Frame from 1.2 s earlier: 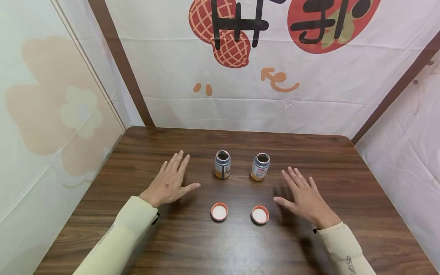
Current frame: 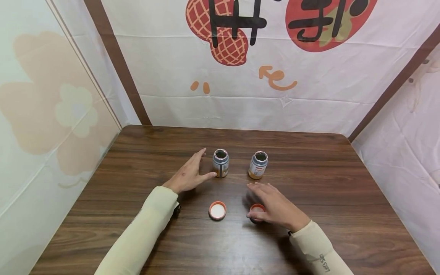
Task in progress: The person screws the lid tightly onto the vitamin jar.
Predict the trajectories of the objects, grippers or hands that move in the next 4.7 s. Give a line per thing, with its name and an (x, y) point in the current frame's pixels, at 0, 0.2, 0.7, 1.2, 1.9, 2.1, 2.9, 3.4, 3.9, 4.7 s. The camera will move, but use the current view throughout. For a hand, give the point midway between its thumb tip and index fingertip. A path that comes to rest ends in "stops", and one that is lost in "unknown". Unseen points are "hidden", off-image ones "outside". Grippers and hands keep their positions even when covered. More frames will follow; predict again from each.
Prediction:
left hand: (202, 160) (204, 161) (207, 161) (209, 160) (212, 160) (212, 160) (214, 159) (214, 160) (214, 161) (212, 165)
right hand: (239, 200) (235, 202) (226, 207) (217, 209) (208, 211) stops

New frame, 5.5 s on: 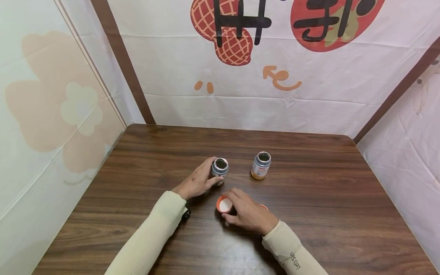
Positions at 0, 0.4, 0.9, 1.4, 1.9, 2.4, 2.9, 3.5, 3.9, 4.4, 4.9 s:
gray vitamin jar: (219, 170) (218, 171) (217, 172) (215, 173) (215, 175) (215, 177) (215, 179) (215, 180) stops
gray lid with orange rim: (225, 205) (225, 204) (226, 201) (229, 198) (233, 196) (234, 192) (235, 191) (237, 190) (237, 188) (235, 187) (231, 185)
left hand: (213, 168) (212, 170) (210, 170) (208, 172) (208, 175) (209, 177) (209, 179) (209, 181) stops
right hand: (213, 206) (213, 205) (214, 203) (217, 200) (221, 197) (222, 190) (223, 190) (226, 190) (226, 188) (223, 185) (220, 184)

